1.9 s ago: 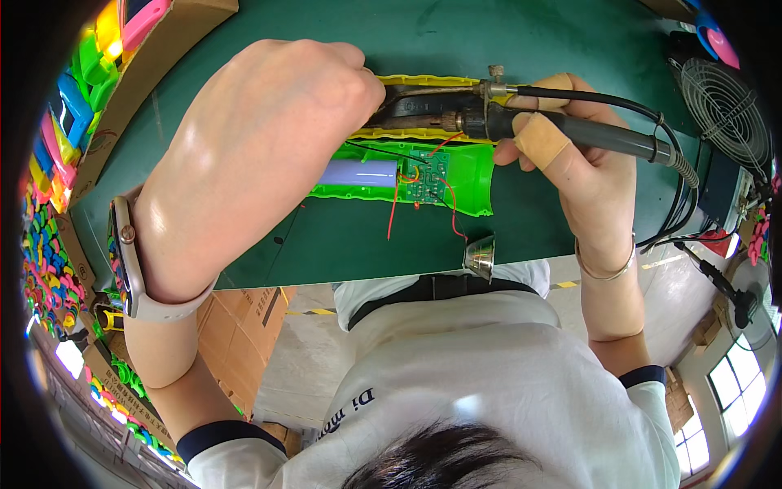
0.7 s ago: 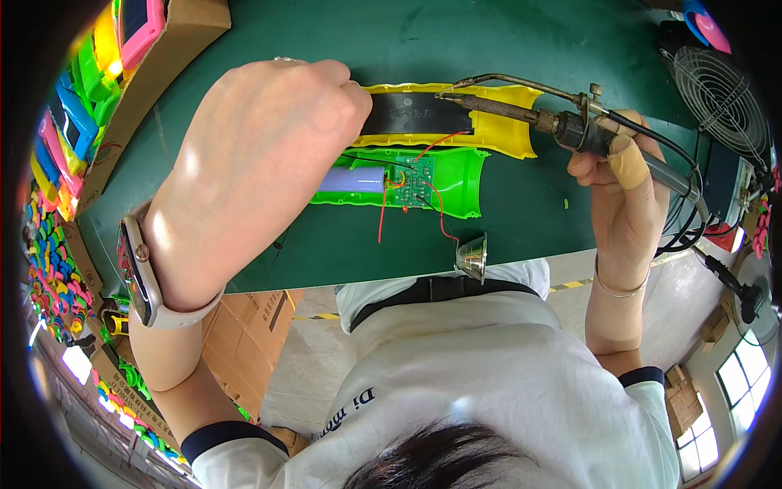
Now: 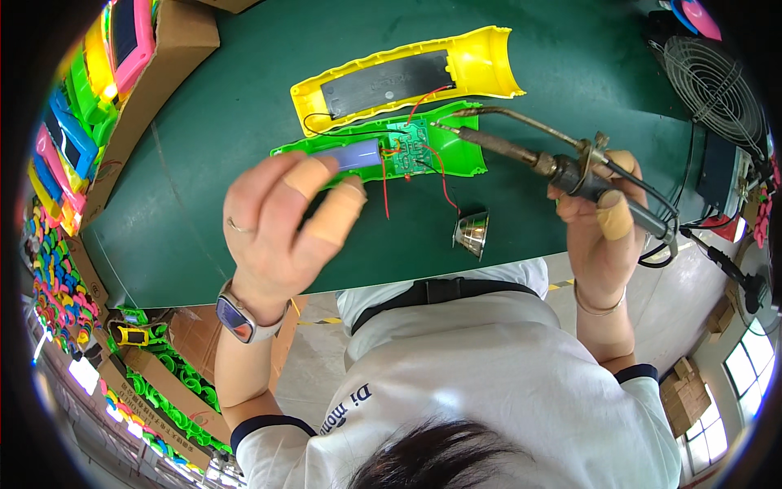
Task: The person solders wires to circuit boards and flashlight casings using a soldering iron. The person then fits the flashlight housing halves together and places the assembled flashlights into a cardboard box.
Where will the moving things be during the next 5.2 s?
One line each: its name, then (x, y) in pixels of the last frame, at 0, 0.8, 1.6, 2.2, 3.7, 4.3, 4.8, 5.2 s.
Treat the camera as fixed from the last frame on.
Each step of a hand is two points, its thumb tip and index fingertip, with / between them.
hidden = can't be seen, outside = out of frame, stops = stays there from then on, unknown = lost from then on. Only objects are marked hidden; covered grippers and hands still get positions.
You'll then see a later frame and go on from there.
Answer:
soldering iron: (572, 175) (538, 199) (546, 189) (570, 164) (551, 165) (546, 161) (591, 143) (647, 122)
green housing half with circuit board: (381, 150) (397, 139) (397, 141) (392, 144) (392, 141) (392, 141) (393, 143) (386, 148)
left hand: (337, 190)/(353, 179) (370, 182)/(371, 166) (373, 181)/(374, 167) (357, 149)/(366, 136) (363, 179)/(378, 162) (363, 173)/(377, 157) (364, 169)/(376, 158) (337, 79)/(340, 37)
right hand: (606, 189)/(592, 160) (563, 219)/(566, 188) (572, 199)/(568, 175) (612, 179)/(593, 154) (582, 169)/(571, 145) (573, 161)/(564, 143) (635, 157)/(608, 129) (679, 165)/(655, 138)

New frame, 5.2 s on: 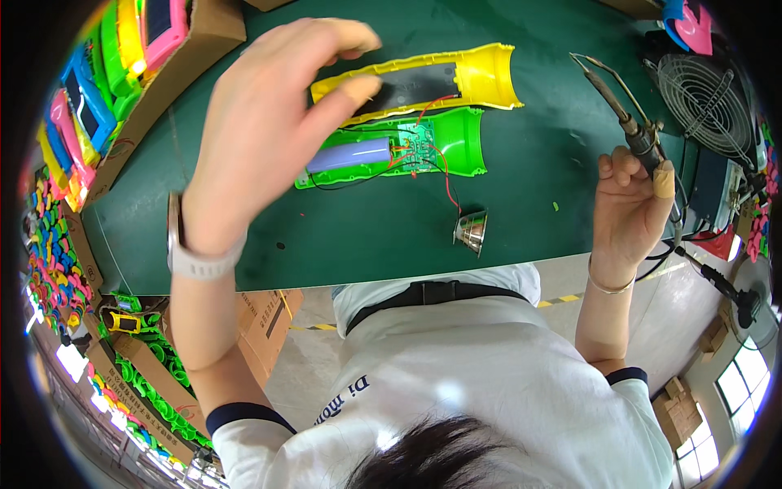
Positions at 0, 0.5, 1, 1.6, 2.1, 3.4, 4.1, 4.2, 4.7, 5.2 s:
soldering iron: (638, 134) (631, 150) (634, 137) (620, 140) (701, 231) hidden hidden hidden hidden hidden
yellow housing half with solar panel: (413, 84) (416, 127) (141, 38) hidden hidden hidden (101, 296) stops
green housing half with circuit board: (391, 150) (431, 175) (162, 46) hidden hidden hidden hidden hidden hidden hidden
cardboard box of assembled flashlights: (122, 79) (122, 79) (122, 79) (122, 79) (122, 79) (122, 79) (120, 100) (128, 89) (128, 142) (107, 231)
left hand: (350, 83)/(356, 44) (382, 183)/(390, 100) (165, 97)/(108, 79) unknown
right hand: (668, 174)/(644, 149) (655, 188)/(637, 165) (656, 175)/(641, 157) (644, 173)/(636, 150) (705, 262)/(709, 246) (735, 209)/(731, 196) (224, 23)/(265, 11) (242, 8)/outside (211, 3)/(243, 11) (102, 119)/(126, 109)

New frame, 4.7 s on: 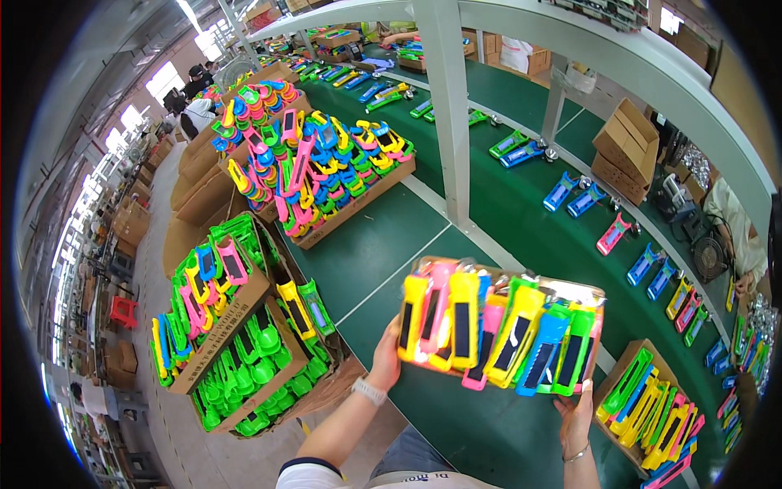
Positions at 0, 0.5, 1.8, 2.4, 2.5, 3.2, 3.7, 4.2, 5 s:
cardboard box of assembled flashlights: (499, 330) (408, 303) (408, 311) (414, 307) (413, 307) (398, 302) (386, 266) (369, 245) (377, 239)
wired pair of yellow and green housing halves: (304, 308) (304, 308) (299, 325) (299, 321) (296, 316) (278, 245) (293, 239) (331, 243) hidden
left hand: (395, 326)/(406, 312) (322, 368)/(332, 355) (316, 293)/(317, 277) (312, 295)/(310, 288) (305, 285)/(303, 281) (287, 203)/(282, 197) (304, 188)/(296, 190) (331, 200)/(326, 203) (322, 203)/(319, 181)
right hand: (592, 382)/(581, 374) (508, 287)/(503, 288) (521, 287)/(516, 286) (520, 300)/(513, 299) (509, 308)/(500, 310) (456, 325)/(439, 334) (423, 287)/(407, 301) (391, 255)/(397, 254) (358, 250)/(368, 254)

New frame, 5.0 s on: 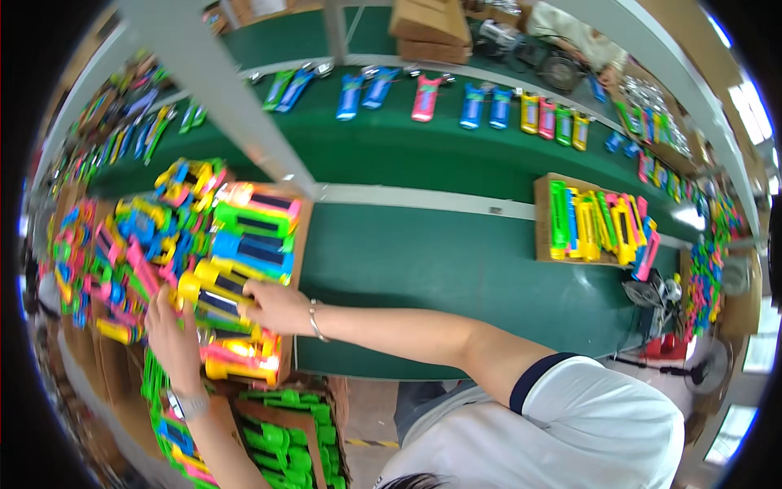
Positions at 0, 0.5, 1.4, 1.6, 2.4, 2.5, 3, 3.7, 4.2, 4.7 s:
empty cardboard box: (430, 20) (427, 13) (521, 91) (485, 181) (469, 227) stops
blue housing half with circuit board: (472, 106) (472, 106) (472, 106) (472, 106) (457, 103) (477, 99) (567, 305) (539, 315) (549, 314) (562, 329)
bunch of colored housing halves: hidden hidden hidden hidden hidden hidden (644, 267) (617, 229) (623, 233) (601, 293)
left hand: (182, 304)/(163, 287) (425, 274)/(408, 248) (424, 279)/(415, 256) (486, 300)/(492, 276) (473, 332)/(460, 311) (476, 332)/(459, 310) (558, 292)/(568, 281) (570, 218)/(567, 194) (556, 333)/(574, 311) (566, 341)/(584, 335)
right hand: (244, 309)/(253, 301) (446, 56)/(459, 35) (595, 144)/(586, 142) (589, 224)/(585, 221) (457, 117)/(444, 113) (478, 113)/(464, 107) (560, 336)/(553, 331) (601, 234)/(608, 204) (612, 240)/(624, 210) (596, 304)/(593, 301)

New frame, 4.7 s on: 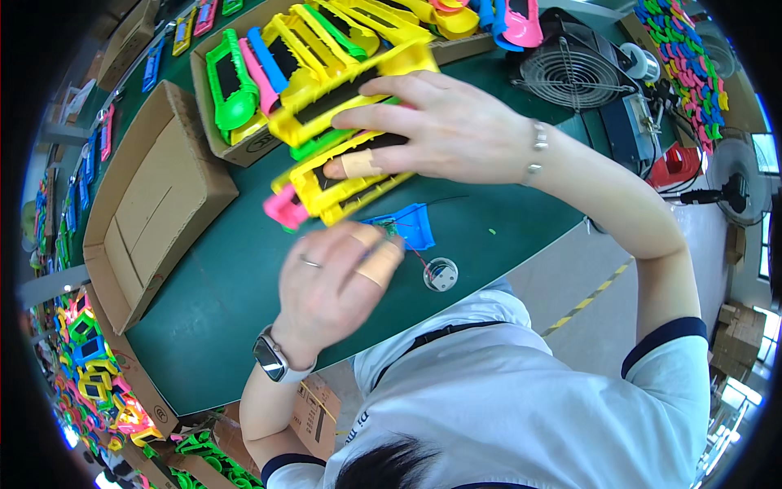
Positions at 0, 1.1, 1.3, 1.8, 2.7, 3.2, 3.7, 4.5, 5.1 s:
soldering iron: hidden hidden hidden (607, 165) (516, 153) (465, 197) (435, 239) (415, 249) (483, 214)
blue housing half with circuit board: (381, 235) (365, 255) (359, 256) (358, 247) (366, 268) stops
bunch of colored housing halves: (348, 128) (336, 158) stops
yellow housing half with solar panel: (354, 183) (394, 208) (394, 208) (394, 208) (387, 226) (388, 231) (387, 241) stops
left hand: (376, 263)/(393, 237) (368, 249)/(366, 226) (392, 243)/(388, 228) (377, 241)/(369, 231) (321, 230)/(320, 225) (320, 245)/(326, 233) stops
right hand: (399, 151)/(335, 159) (704, 124)/(694, 121) (732, 156)/(723, 146) (646, 220)/(626, 183) (570, 178)/(546, 142) (485, 204)/(476, 171) (444, 251)/(455, 222) (425, 261)/(432, 233) (508, 222)/(499, 208)

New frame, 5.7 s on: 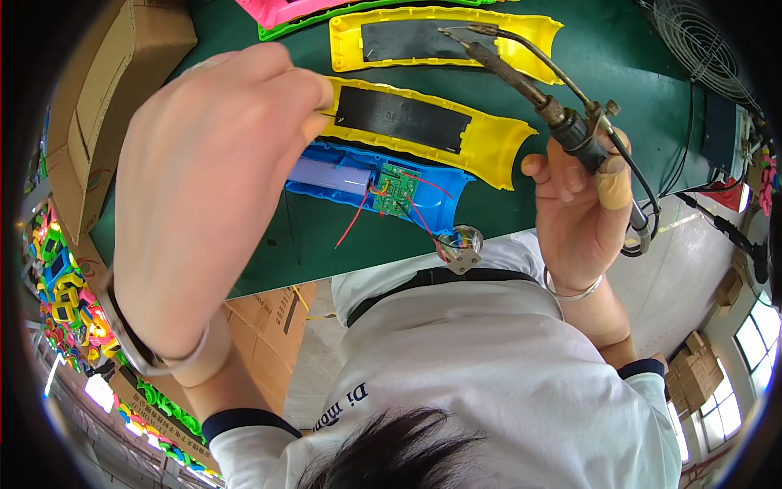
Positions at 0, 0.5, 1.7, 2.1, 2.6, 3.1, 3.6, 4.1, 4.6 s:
soldering iron: (574, 132) (539, 57) (570, 144) (555, 135) (597, 147) (625, 139) (630, 145) (663, 152) (588, 214)
blue housing half with circuit board: (373, 182) (382, 175) (398, 161) (398, 161) (398, 161) (398, 161) (398, 161) (411, 150) (424, 144)
yellow housing half with solar panel: (418, 123) (407, 94) (419, 92) (420, 91) (422, 94) (419, 94) (423, 99) stops
left hand: (307, 122)/(316, 99) (418, 168)/(423, 148) (400, 115)/(406, 99) (400, 115)/(408, 100) (401, 115)/(409, 99) (401, 115)/(409, 98) (383, 144)/(377, 107) (349, 177)/(343, 148) (417, 168)/(415, 152)
right hand: (614, 165)/(601, 132) (577, 98)/(569, 73) (587, 165)/(598, 128) (569, 155)/(582, 125) (617, 163)/(612, 133) (663, 168)/(642, 137) (668, 177)/(648, 139) (683, 196)/(666, 154) (630, 241)/(612, 208)

